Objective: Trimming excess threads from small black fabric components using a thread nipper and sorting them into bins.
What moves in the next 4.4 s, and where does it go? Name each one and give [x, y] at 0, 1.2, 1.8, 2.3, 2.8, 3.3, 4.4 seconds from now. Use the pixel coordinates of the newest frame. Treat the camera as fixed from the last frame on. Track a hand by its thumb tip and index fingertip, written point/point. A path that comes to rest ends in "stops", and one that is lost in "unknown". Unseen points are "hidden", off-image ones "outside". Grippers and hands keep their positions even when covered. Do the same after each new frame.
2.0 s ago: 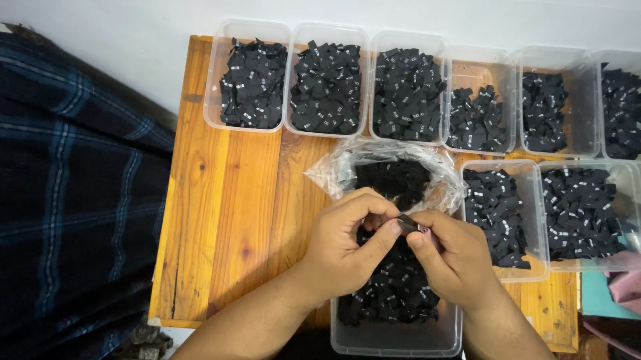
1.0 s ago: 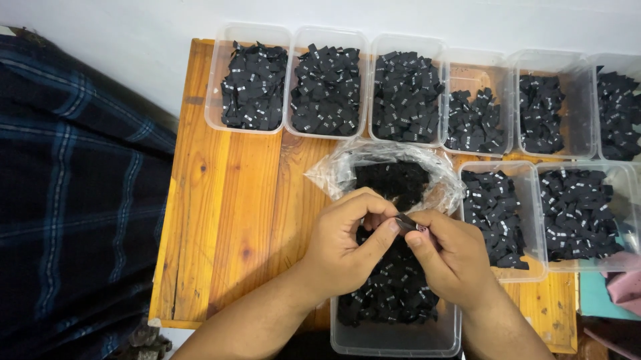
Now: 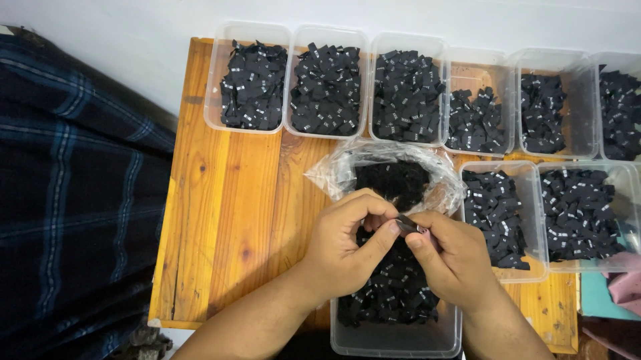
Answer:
small black fabric piece: [397, 220] [398, 221] [397, 220] [396, 220] [398, 220] [397, 220] [406, 208]
left hand: [396, 222]/[398, 228] [396, 224]/[399, 225] [401, 225]/[400, 228] [400, 225]/[401, 228] [399, 224]/[398, 228] [396, 224]/[397, 230] [396, 214]/[401, 206]
right hand: [412, 236]/[403, 229] [412, 239]/[404, 228] [410, 242]/[403, 230] [410, 243]/[402, 227] [409, 241]/[402, 231] [411, 240]/[400, 228] [421, 231]/[409, 216]

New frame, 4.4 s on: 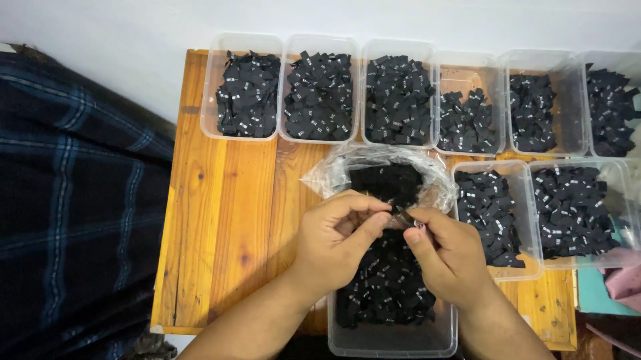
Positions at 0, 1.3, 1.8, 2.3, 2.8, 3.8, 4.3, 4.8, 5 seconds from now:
pink-handled thread nipper: [414, 221] [406, 225] [416, 218] [415, 222] [447, 262] [451, 231] [445, 232] stops
small black fabric piece: [395, 210] [388, 217] [379, 203] [376, 198] hidden hidden hidden hidden hidden
left hand: [385, 216]/[391, 208] [385, 219]/[389, 220] [367, 207]/[384, 191] [369, 208]/[381, 191] [388, 191]/[397, 182] [362, 285]/[375, 287] [384, 287]/[385, 278] [394, 264]/[404, 254] [393, 294]/[395, 274]
right hand: [412, 231]/[401, 218] [405, 232]/[394, 228] [420, 225]/[402, 221] [415, 230]/[402, 219] [454, 273]/[420, 254] [451, 239]/[429, 222] [444, 240]/[427, 221] [449, 238]/[425, 228] [447, 238]/[424, 228]

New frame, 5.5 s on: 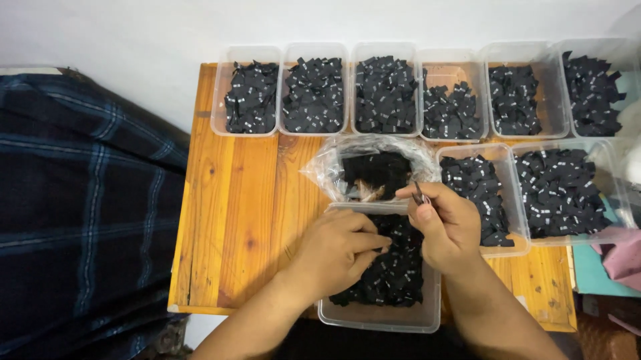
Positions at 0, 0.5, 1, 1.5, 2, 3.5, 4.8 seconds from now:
pink-handled thread nipper: [422, 198] [421, 203] [421, 197] [430, 194] [431, 195] [395, 190] [395, 191]
small black fabric piece: hidden [388, 190] [389, 185] [393, 183] [396, 187] [375, 173] [377, 176]
left hand: [379, 249]/[388, 248] [381, 192]/[386, 181] [383, 183]/[388, 176] [387, 187]/[391, 181] [391, 189]/[394, 178] [370, 175]/[373, 176] [372, 178]/[374, 180]
right hand: [422, 201]/[399, 195] [398, 200]/[397, 192] [395, 193]/[398, 189] [408, 194]/[404, 186] [404, 192]/[403, 189] [394, 198]/[385, 187] [393, 198]/[383, 187]

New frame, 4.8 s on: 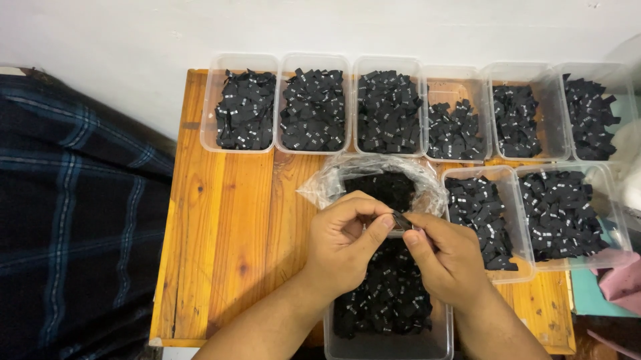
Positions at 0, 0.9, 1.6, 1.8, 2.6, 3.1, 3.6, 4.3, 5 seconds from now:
pink-handled thread nipper: [410, 225] [411, 221] [425, 228] [432, 230] [438, 229] [439, 229] [442, 229] [421, 231] [409, 228]
small black fabric piece: [396, 214] [395, 211] [396, 219] [403, 225] [404, 219] [409, 222] [409, 223] [388, 213] [389, 214]
left hand: [390, 217]/[392, 218] [388, 212]/[390, 214] [391, 217]/[394, 212] [399, 223]/[400, 222] [399, 221]/[400, 215] [404, 224]/[406, 218] [403, 224]/[408, 221] [380, 211]/[386, 215] [381, 214]/[386, 216]
right hand: [409, 234]/[395, 219] [414, 230]/[401, 220] [405, 236]/[405, 217] [409, 232]/[408, 218] [415, 226]/[413, 220] [415, 227]/[416, 225] [415, 227]/[417, 223] [406, 241]/[402, 222] [407, 237]/[396, 227]

